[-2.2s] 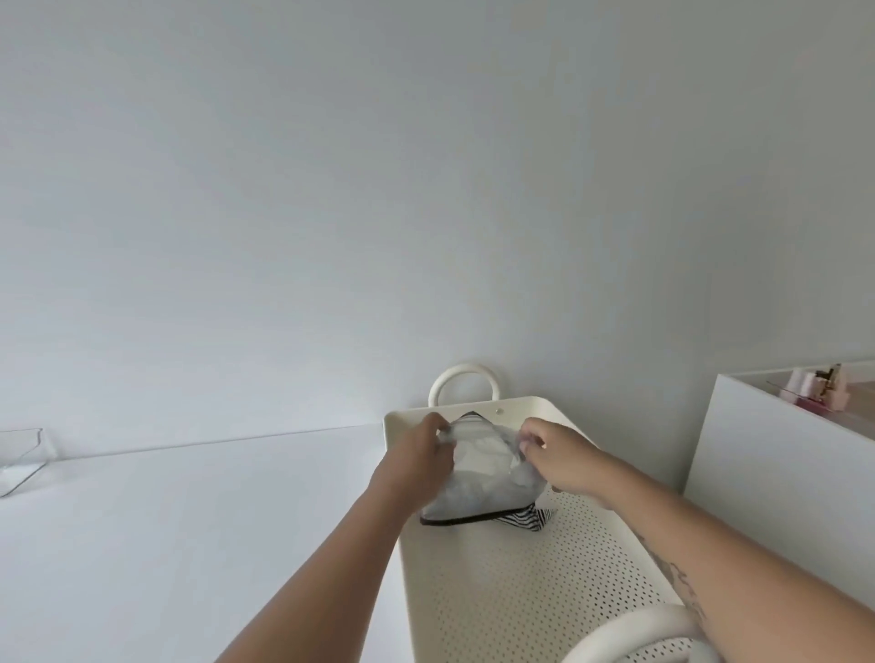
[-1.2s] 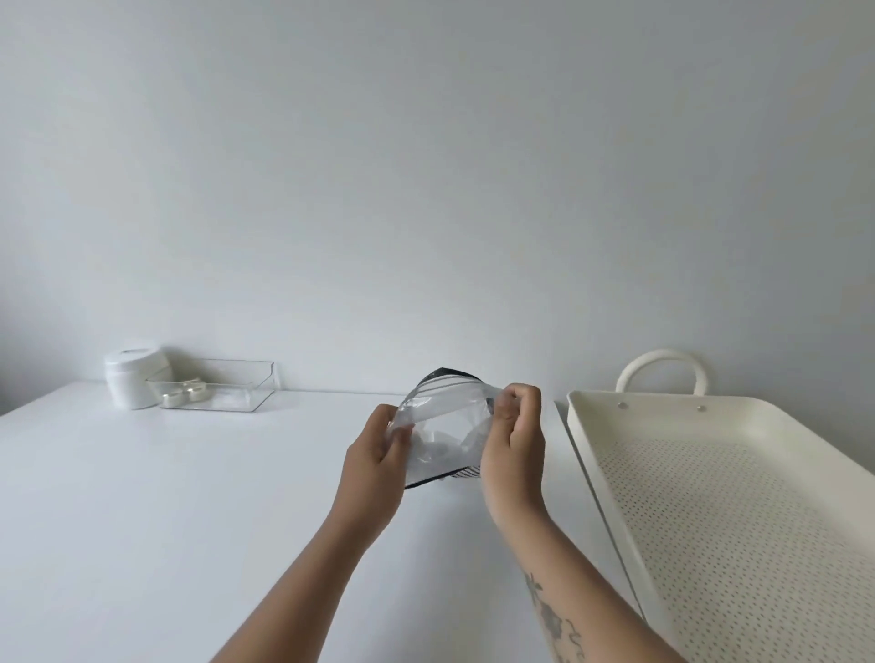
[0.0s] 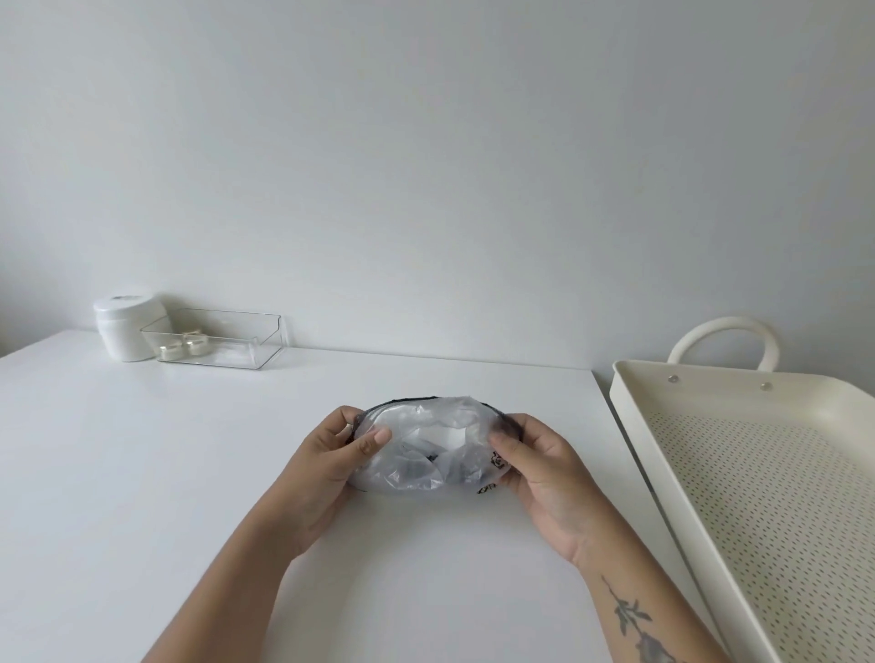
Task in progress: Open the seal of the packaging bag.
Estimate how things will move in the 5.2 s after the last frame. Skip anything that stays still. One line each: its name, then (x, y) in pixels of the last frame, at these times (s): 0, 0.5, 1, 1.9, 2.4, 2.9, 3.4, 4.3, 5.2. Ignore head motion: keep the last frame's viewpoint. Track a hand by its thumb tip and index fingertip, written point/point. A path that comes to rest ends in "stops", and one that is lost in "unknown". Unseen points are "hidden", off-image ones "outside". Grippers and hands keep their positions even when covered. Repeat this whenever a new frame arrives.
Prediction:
clear striped zip bag with white items: (431, 446) (437, 440) (428, 409) (418, 430) (421, 427) (417, 431) (423, 431) (412, 404) (394, 388)
left hand: (391, 435)/(372, 439) (388, 419)/(350, 460) (370, 416)/(371, 414) (371, 412)/(362, 430) (354, 416)/(345, 426) (362, 397)/(371, 422) (379, 414)/(377, 427) (331, 396)/(318, 404) (382, 435)/(360, 367)
right hand: (486, 435)/(481, 430) (502, 421)/(500, 424) (486, 414)/(490, 400) (472, 410)/(474, 408) (506, 436)/(505, 433) (468, 413)/(466, 403) (484, 424)/(486, 425) (507, 406)/(501, 407) (461, 437)/(454, 394)

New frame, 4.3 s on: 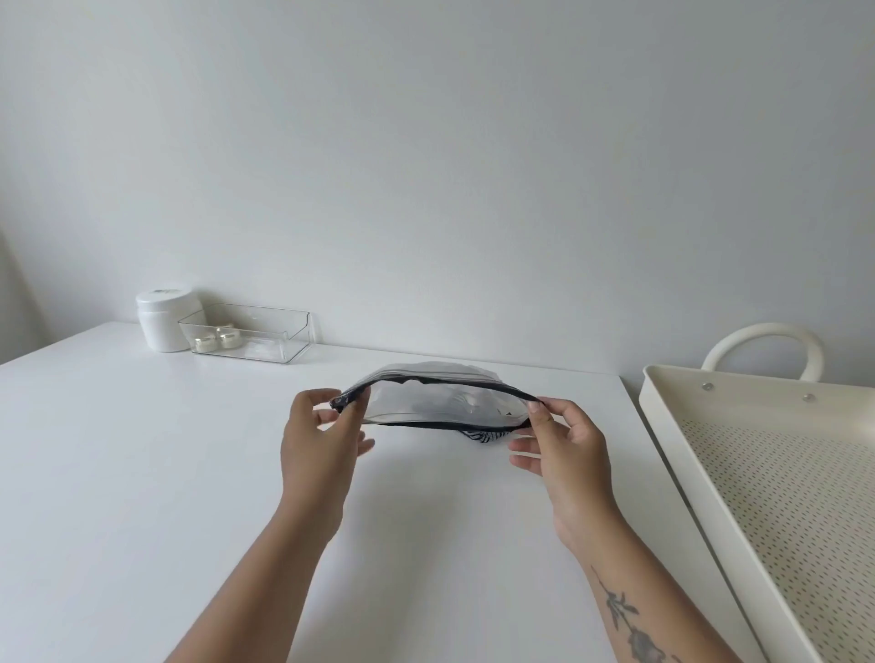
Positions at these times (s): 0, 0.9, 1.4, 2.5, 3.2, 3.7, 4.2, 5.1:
clear striped zip bag with white items: (437, 398) (421, 381) (421, 401) (458, 408) (458, 412) stops
left hand: (359, 386)/(345, 395) (407, 428)/(388, 359) (431, 419)/(443, 423) (433, 425)/(440, 427) (445, 439)/(448, 446) (441, 442)/(442, 448) (450, 446)/(441, 457) (456, 450)/(450, 454)
right hand: (534, 405)/(528, 405) (487, 433)/(481, 390) (453, 440)/(461, 417) (454, 432)/(450, 431) (454, 435)/(453, 438) (462, 435)/(460, 440) (466, 436)/(463, 443) (461, 441)/(463, 434)

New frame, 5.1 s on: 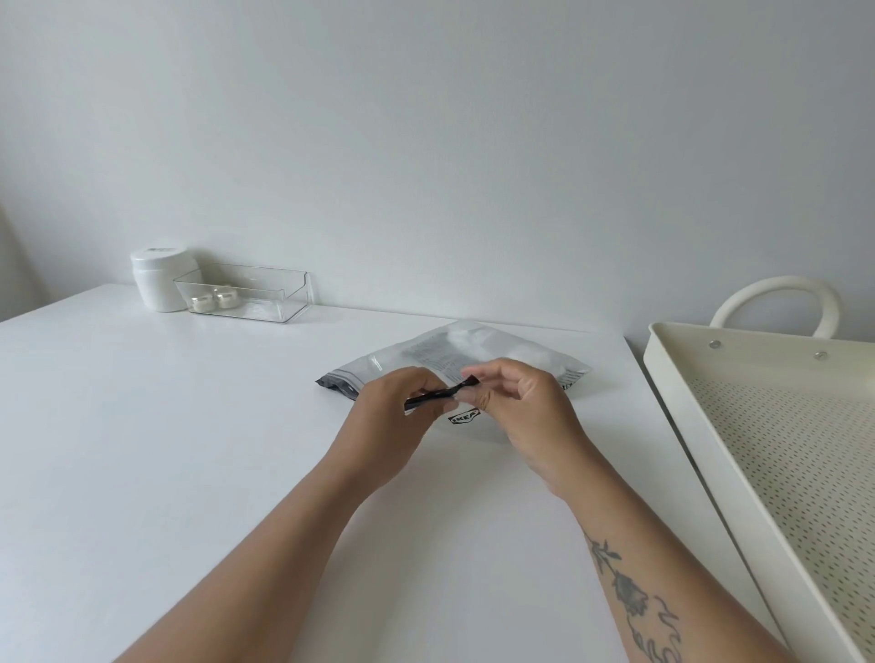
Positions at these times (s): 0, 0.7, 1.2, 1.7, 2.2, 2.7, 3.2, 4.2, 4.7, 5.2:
clear striped zip bag with white items: (458, 365) (452, 365) (457, 361) (467, 362) (474, 361) (482, 367) (487, 365) (494, 362) (465, 373) (452, 377)
left hand: (453, 399)/(447, 403) (432, 388)/(433, 396) (428, 380)/(430, 389) (429, 390)/(433, 397) (427, 392)/(426, 402) (441, 391)/(438, 395) (441, 395)/(440, 400) (438, 398)/(441, 404) (440, 398)/(438, 410) (443, 395)/(434, 411)
right hand: (458, 389)/(460, 382) (462, 381)/(463, 389) (477, 369)/(480, 380) (468, 388)/(474, 391) (472, 393)/(476, 364) (487, 379)/(487, 391) (471, 387)/(474, 397) (461, 395)/(463, 400) (475, 399)/(479, 400) (505, 375)/(500, 392)

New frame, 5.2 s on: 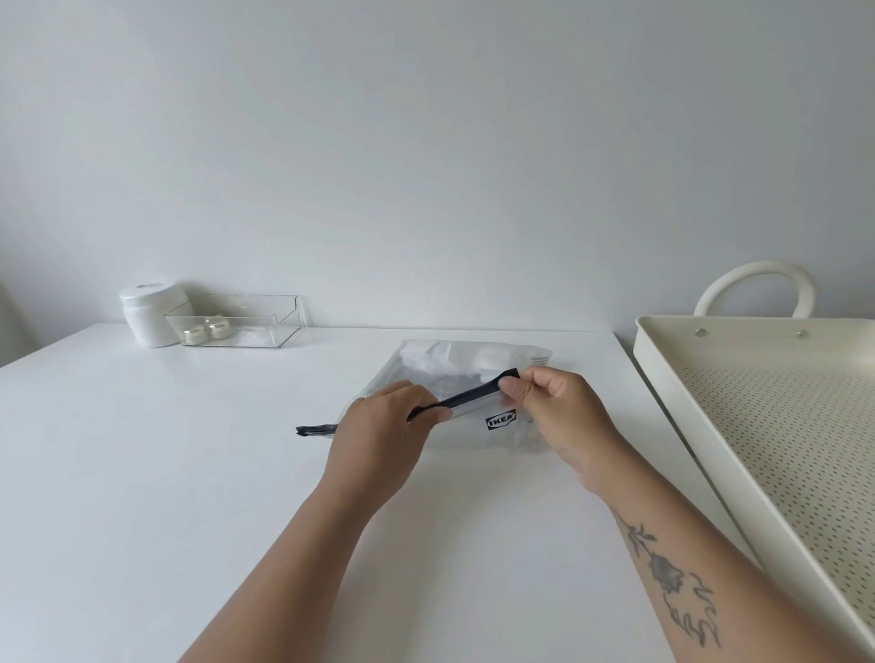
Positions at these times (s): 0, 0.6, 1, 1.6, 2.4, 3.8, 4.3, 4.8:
clear striped zip bag with white items: (448, 387) (458, 385) (467, 382) (483, 373) (487, 377) stops
left hand: (441, 405)/(433, 421) (432, 408)/(432, 417) (421, 406)/(424, 410) (434, 412)/(431, 416) (430, 409)/(436, 415) (446, 415)/(449, 421) (444, 418)/(438, 426) (460, 452)/(456, 417)
right hand: (500, 381)/(497, 397) (503, 387)/(508, 393) (494, 391)/(496, 395) (482, 393)/(481, 394) (473, 403)/(482, 407) (471, 413)/(476, 416) (472, 416)/(476, 420) (483, 433)/(484, 439)

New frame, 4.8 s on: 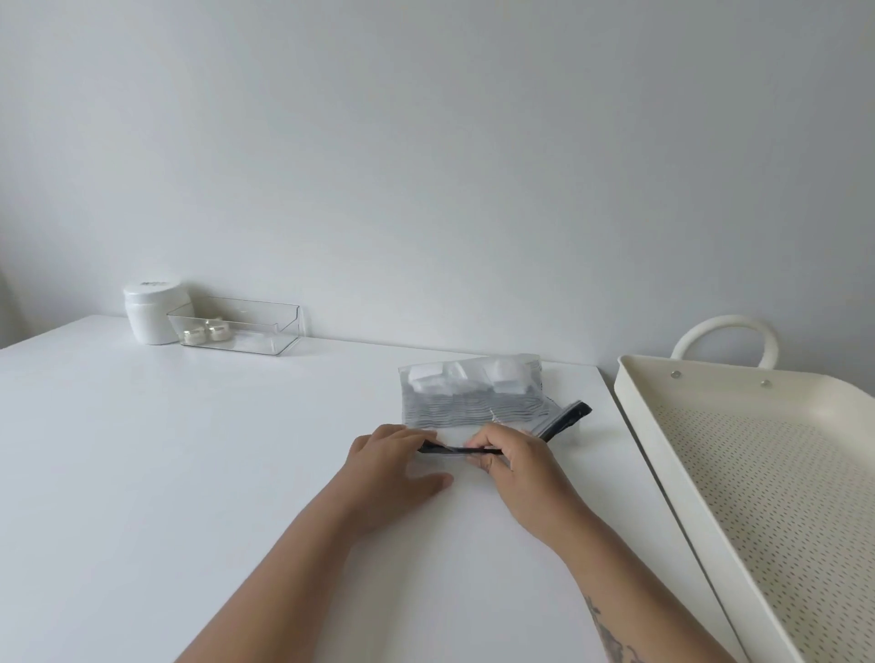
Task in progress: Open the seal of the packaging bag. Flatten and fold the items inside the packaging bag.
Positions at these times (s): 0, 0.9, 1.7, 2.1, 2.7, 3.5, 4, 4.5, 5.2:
clear striped zip bag with white items: (481, 401) (480, 505) (473, 532) (490, 533) stops
left hand: (448, 472)/(446, 439) (490, 527)/(493, 485) (426, 464)/(428, 429) (427, 478)/(421, 439) (427, 479)/(419, 439) (448, 486)/(452, 442) (457, 496)/(455, 447) (455, 486)/(454, 446) (455, 496)/(456, 456)
right hand: (471, 456)/(472, 461) (498, 504)/(519, 458) (440, 461)/(443, 419) (444, 465)/(442, 426) (444, 464)/(440, 425) (459, 478)/(460, 437) (466, 481)/(459, 443) (465, 476)/(458, 441) (485, 475)/(473, 442)

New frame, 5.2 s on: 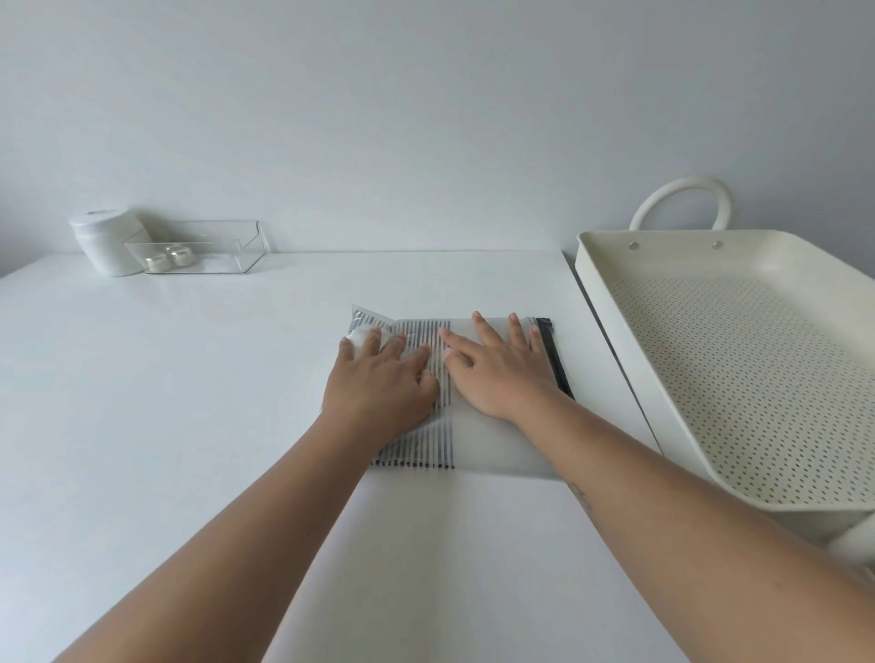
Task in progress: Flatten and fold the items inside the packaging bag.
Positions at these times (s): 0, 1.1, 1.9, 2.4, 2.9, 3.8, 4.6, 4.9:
clear striped zip bag with white items: (458, 394) (455, 396) (457, 404) (433, 398) (436, 350) (434, 352) (471, 408) (476, 418)
left hand: (425, 370)/(426, 339) (426, 374)/(425, 340) (429, 377)/(424, 342) (556, 504)/(518, 472) (484, 415)/(487, 429) (436, 384)/(428, 354) (424, 388)/(411, 350) (402, 371)/(400, 332)
right hand: (451, 350)/(441, 325) (443, 352)/(435, 326) (537, 352)/(524, 337) (531, 380)/(522, 357) (520, 420)/(499, 410) (549, 381)/(538, 396) (478, 361)/(479, 330) (466, 367)/(453, 325)

